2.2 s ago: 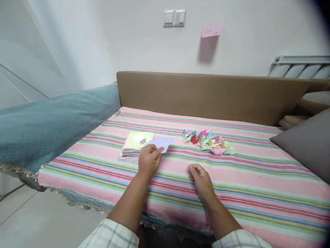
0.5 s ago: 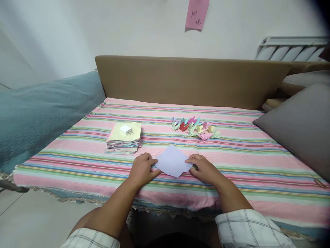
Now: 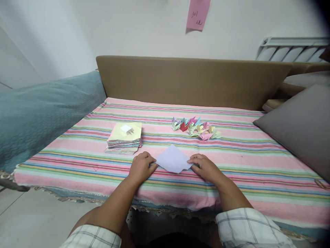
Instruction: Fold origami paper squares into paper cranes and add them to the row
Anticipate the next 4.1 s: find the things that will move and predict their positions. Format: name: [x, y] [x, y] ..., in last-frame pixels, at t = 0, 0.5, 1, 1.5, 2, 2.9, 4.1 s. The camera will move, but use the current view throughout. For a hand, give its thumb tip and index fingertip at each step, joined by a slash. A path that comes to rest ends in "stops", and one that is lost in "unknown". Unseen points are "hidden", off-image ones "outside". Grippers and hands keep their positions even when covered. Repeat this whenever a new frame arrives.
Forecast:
left hand: [157, 165]/[156, 161] [156, 160]/[154, 164] [155, 162]/[153, 161] [184, 194]/[184, 170] [182, 194]/[182, 173] [170, 198]/[170, 170] [159, 175]/[155, 170]
right hand: [192, 166]/[186, 163] [189, 160]/[190, 167] [187, 162]/[193, 167] [188, 162]/[193, 166] [181, 172]/[174, 166] [193, 173]/[190, 169] [195, 174]/[192, 168]

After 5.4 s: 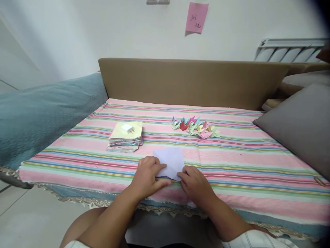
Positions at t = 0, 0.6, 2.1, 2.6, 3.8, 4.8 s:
left hand: [164, 175]/[166, 165] [161, 173]/[165, 171] [153, 170]/[152, 167] [154, 166]/[150, 168] [178, 192]/[176, 168] [178, 193]/[176, 168]
right hand: [184, 178]/[178, 176] [176, 191]/[174, 170] [190, 173]/[188, 171] [189, 168]/[189, 171] [188, 166]/[193, 170] [184, 173]/[180, 165]

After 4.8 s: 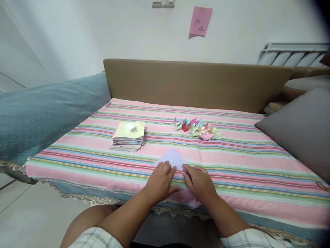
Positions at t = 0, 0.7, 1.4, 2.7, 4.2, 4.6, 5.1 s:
lavender origami paper square: [173, 160] [174, 160] [174, 161] [172, 162] [174, 162] [173, 163] [173, 168]
left hand: [179, 192]/[177, 168] [177, 192]/[176, 168] [170, 187]/[168, 167] [156, 173]/[153, 170] [157, 167]/[158, 162] [154, 167]/[157, 166] [152, 166]/[158, 165]
right hand: [185, 173]/[182, 165] [191, 170]/[188, 167] [192, 171]/[188, 168] [192, 171]/[189, 169] [192, 171]/[191, 170] [192, 171]/[190, 173] [194, 173]/[186, 172]

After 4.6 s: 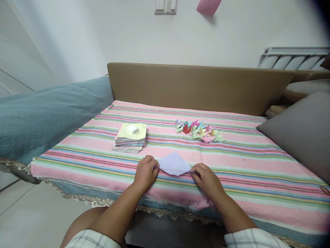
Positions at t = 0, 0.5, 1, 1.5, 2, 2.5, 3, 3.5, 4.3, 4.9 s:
lavender origami paper square: [174, 165] [174, 170] [175, 171] [174, 171] [174, 167] [178, 168] [175, 171] [175, 170] [175, 168] [174, 162]
left hand: [156, 168]/[158, 168] [153, 167]/[159, 167] [154, 167]/[160, 168] [158, 171]/[165, 170] [180, 203]/[180, 184] [168, 176]/[167, 179] [161, 176]/[161, 179] [164, 181]/[172, 169] [159, 175]/[160, 171] [161, 168]/[156, 170]
right hand: [193, 173]/[191, 175] [196, 175]/[188, 174] [196, 175]/[187, 174] [193, 179]/[185, 176] [189, 179]/[184, 178] [182, 186]/[181, 185] [188, 187]/[181, 172] [188, 185]/[181, 173] [191, 177]/[187, 169] [192, 171]/[189, 171]

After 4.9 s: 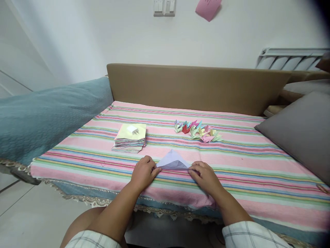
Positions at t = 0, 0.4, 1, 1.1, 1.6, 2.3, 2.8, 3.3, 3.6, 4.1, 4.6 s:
lavender origami paper square: [173, 162] [173, 161] [173, 161] [173, 160] [173, 159] [173, 162] [173, 161] [174, 166] [174, 169] stops
left hand: [160, 168]/[155, 170] [158, 166]/[154, 168] [172, 176]/[175, 169] [178, 183]/[178, 169] [178, 185]/[176, 169] [157, 168]/[154, 171] [155, 167]/[158, 161] [153, 166]/[157, 165] [155, 167]/[158, 168] [165, 173]/[172, 167] [171, 168]/[176, 161]
right hand: [191, 171]/[188, 171] [189, 164]/[192, 171] [188, 165]/[190, 163] [188, 164]/[189, 161] [181, 177]/[175, 169] [194, 170]/[192, 168] [190, 169]/[189, 163] [194, 169]/[190, 169] [196, 171]/[189, 172] [179, 175]/[176, 168] [179, 176]/[176, 167]

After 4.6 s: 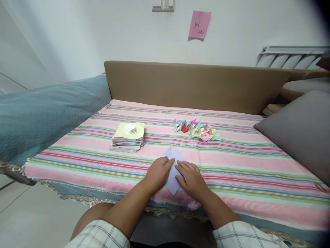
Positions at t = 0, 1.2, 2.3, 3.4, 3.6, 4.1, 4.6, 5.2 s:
left hand: [170, 168]/[175, 160] [161, 192]/[164, 165] [156, 170]/[162, 165] [161, 158]/[156, 163] [162, 158]/[158, 164] [166, 175]/[161, 157] [165, 177]/[166, 169] [169, 172]/[168, 160]
right hand: [177, 176]/[174, 166] [184, 184]/[183, 164] [188, 173]/[182, 166] [175, 174]/[173, 168] [173, 175]/[171, 168] [173, 175]/[171, 167] [173, 175]/[171, 165] [175, 169]/[172, 161]

